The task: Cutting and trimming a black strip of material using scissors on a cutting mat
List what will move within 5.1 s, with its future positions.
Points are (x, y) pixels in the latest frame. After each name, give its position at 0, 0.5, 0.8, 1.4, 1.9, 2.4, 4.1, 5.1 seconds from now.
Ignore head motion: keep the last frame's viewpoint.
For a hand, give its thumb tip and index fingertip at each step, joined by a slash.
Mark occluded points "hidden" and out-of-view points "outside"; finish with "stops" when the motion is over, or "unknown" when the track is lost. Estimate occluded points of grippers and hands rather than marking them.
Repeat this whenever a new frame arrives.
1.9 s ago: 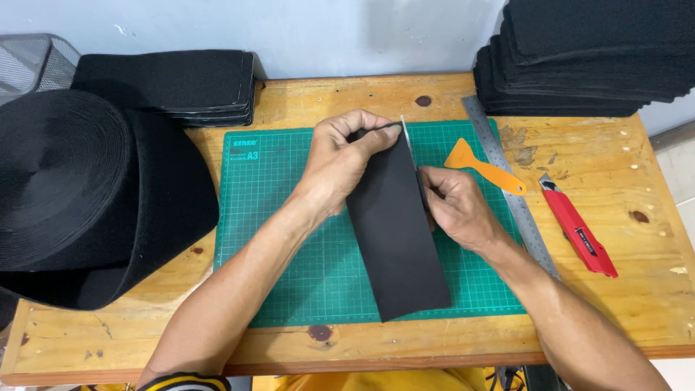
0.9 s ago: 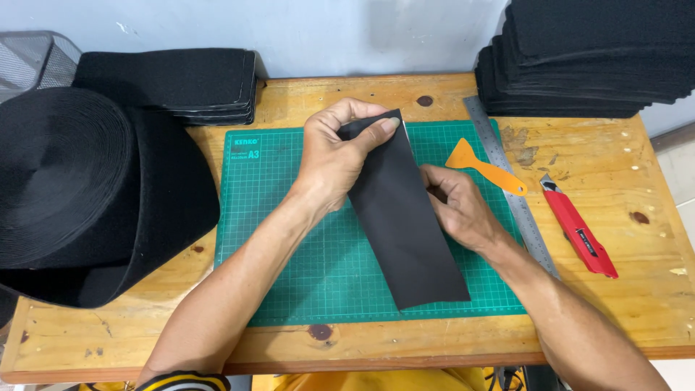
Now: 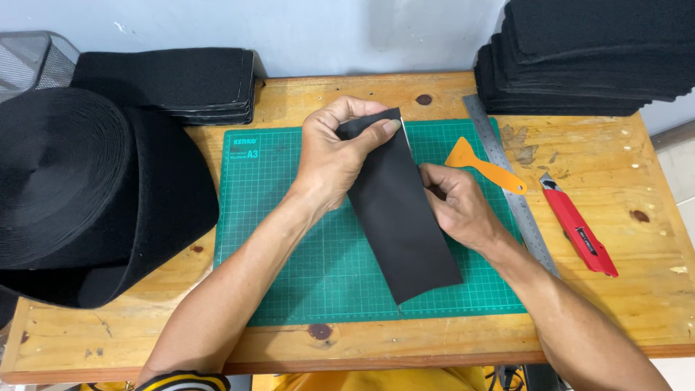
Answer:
black fabric strip: (400, 209) (396, 220) (378, 254) (378, 254) (378, 254) (378, 254) (303, 119) (398, 166)
black-handled scissors: (416, 163) (421, 159) (423, 147) (410, 159) (412, 156) (421, 149) (524, 118) (448, 136)
left hand: (395, 123)/(386, 111) (404, 137)/(396, 121) (412, 164)/(396, 129) (377, 115)/(371, 108) (403, 147)/(387, 117) (373, 116)/(363, 101) (239, 59)/(209, 83) (382, 118)/(376, 116)
right hand: (409, 183)/(423, 205) (415, 178)/(426, 198) (421, 178)/(446, 168) (412, 184)/(442, 168) (413, 184)/(444, 159) (422, 179)/(459, 145) (502, 114)/(511, 116) (435, 173)/(471, 141)

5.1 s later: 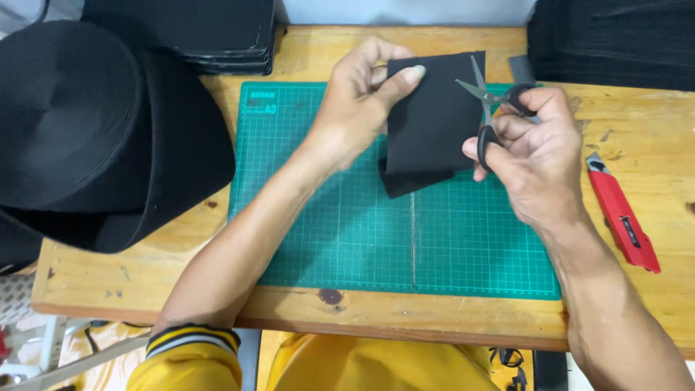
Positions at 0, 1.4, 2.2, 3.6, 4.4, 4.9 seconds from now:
black fabric strip: (432, 128) (428, 133) (397, 171) (391, 113) (320, 80) (327, 78)
black-handled scissors: (490, 100) (516, 111) (485, 105) (518, 92) (457, 136) (456, 133)
left hand: (418, 71)/(410, 70) (408, 136)/(398, 110) (387, 152)/(402, 138) (475, 148)/(462, 157) (443, 81)/(429, 73) (445, 82)/(432, 76)
right hand: (469, 142)/(517, 107) (518, 148)/(554, 102) (484, 141)/(508, 101) (488, 126)/(529, 99) (452, 160)/(444, 175) (446, 157)/(441, 175)

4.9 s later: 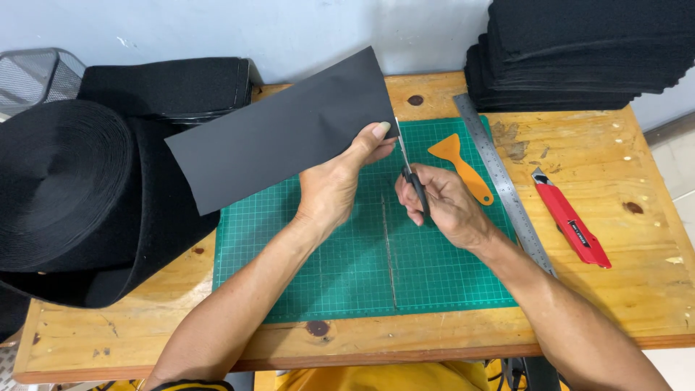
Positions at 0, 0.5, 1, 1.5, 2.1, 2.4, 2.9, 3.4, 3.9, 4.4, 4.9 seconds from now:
black fabric strip: (287, 133) (290, 135) (293, 137) (299, 142) (288, 136) (290, 134) (294, 139) (300, 144) (318, 164) (335, 185) (339, 197)
black-handled scissors: (407, 165) (408, 162) (408, 164) (409, 163) (409, 163) (406, 164) (408, 165) (408, 167) (455, 129) (437, 149) (420, 156)
left hand: (386, 126)/(379, 121) (388, 130)/(381, 127) (390, 134)/(383, 129) (396, 141)/(388, 136) (384, 130)/(378, 126) (384, 129)/(378, 124) (389, 135)/(382, 131) (395, 142)/(386, 134) (413, 166)/(401, 148) (321, 136)/(362, 137) (381, 160)/(375, 155)
right hand: (402, 186)/(402, 202) (402, 183)/(404, 203) (400, 183)/(404, 204) (401, 181)/(407, 201) (405, 179)/(404, 199) (399, 186)/(402, 202) (400, 183)/(401, 201) (400, 181)/(405, 201) (428, 161)/(437, 149) (416, 176)/(428, 158) (400, 185)/(414, 169)

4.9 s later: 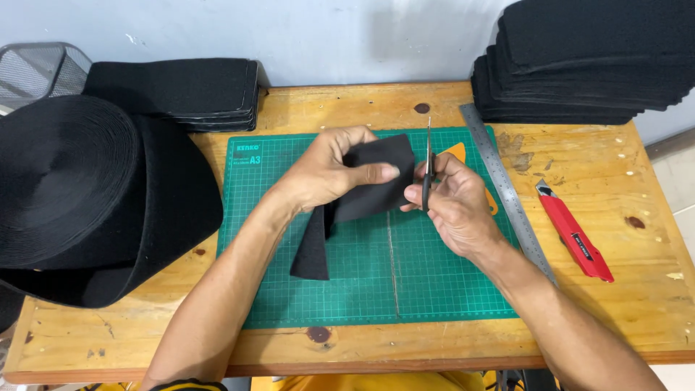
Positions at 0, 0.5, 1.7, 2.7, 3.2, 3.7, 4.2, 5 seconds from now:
black fabric strip: (345, 201) (334, 185) (332, 188) (333, 195) (329, 192) (331, 199) (332, 204) (330, 192)
black-handled scissors: (428, 163) (412, 171) (409, 176) stops
left hand: (389, 166)/(383, 161) (372, 137)/(364, 138) (369, 137)/(362, 145) (370, 145)/(365, 155) (368, 138)/(367, 150) (372, 145)/(371, 157) (376, 153)/(373, 167) (369, 139)/(365, 151)
right hand: (407, 191)/(421, 176) (410, 189)/(410, 204) (402, 197)/(413, 214) stops

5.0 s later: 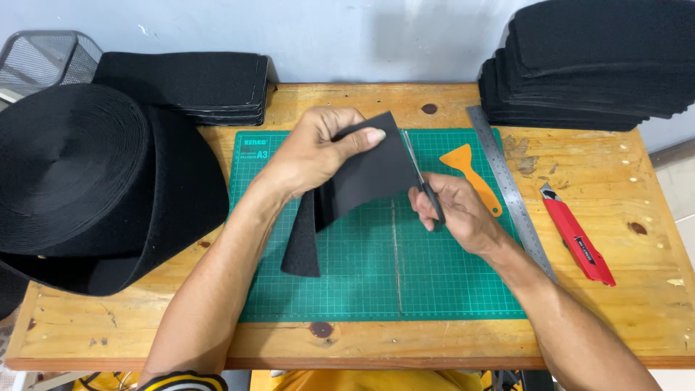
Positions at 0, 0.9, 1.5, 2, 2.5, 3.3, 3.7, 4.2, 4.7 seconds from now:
black fabric strip: (339, 188) (338, 188) (339, 191) (340, 194) (340, 194) (340, 198) (334, 181) (331, 180) (327, 172)
left hand: (380, 136)/(375, 148) (383, 138)/(375, 149) (384, 140)/(378, 152) (383, 144)/(378, 156) (382, 146)/(377, 158) (383, 151)/(375, 162) (371, 128)/(364, 138) (373, 127)/(366, 135) (366, 116)/(360, 123)

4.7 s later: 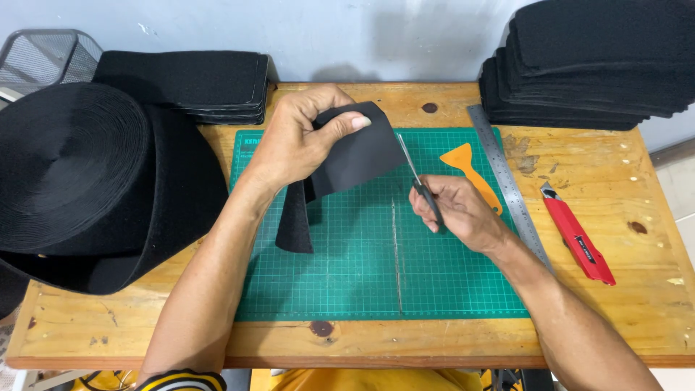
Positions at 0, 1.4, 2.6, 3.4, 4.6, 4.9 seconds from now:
black fabric strip: (328, 172) (336, 187) (334, 235) (336, 244) (361, 220) (362, 234)
black-handled scissors: (417, 178) (415, 181) (407, 169) (460, 139) (453, 135) (439, 144)
left hand: (367, 115)/(361, 123) (377, 136)/(369, 147) (378, 130)/(376, 149) (387, 212)/(382, 177) (390, 145)/(388, 157) (408, 156)/(395, 164)
right hand: (413, 200)/(419, 215) (408, 201)/(417, 215) (413, 196)/(438, 170) (440, 155)/(461, 152) (440, 164)/(462, 148) (429, 169)/(452, 153)

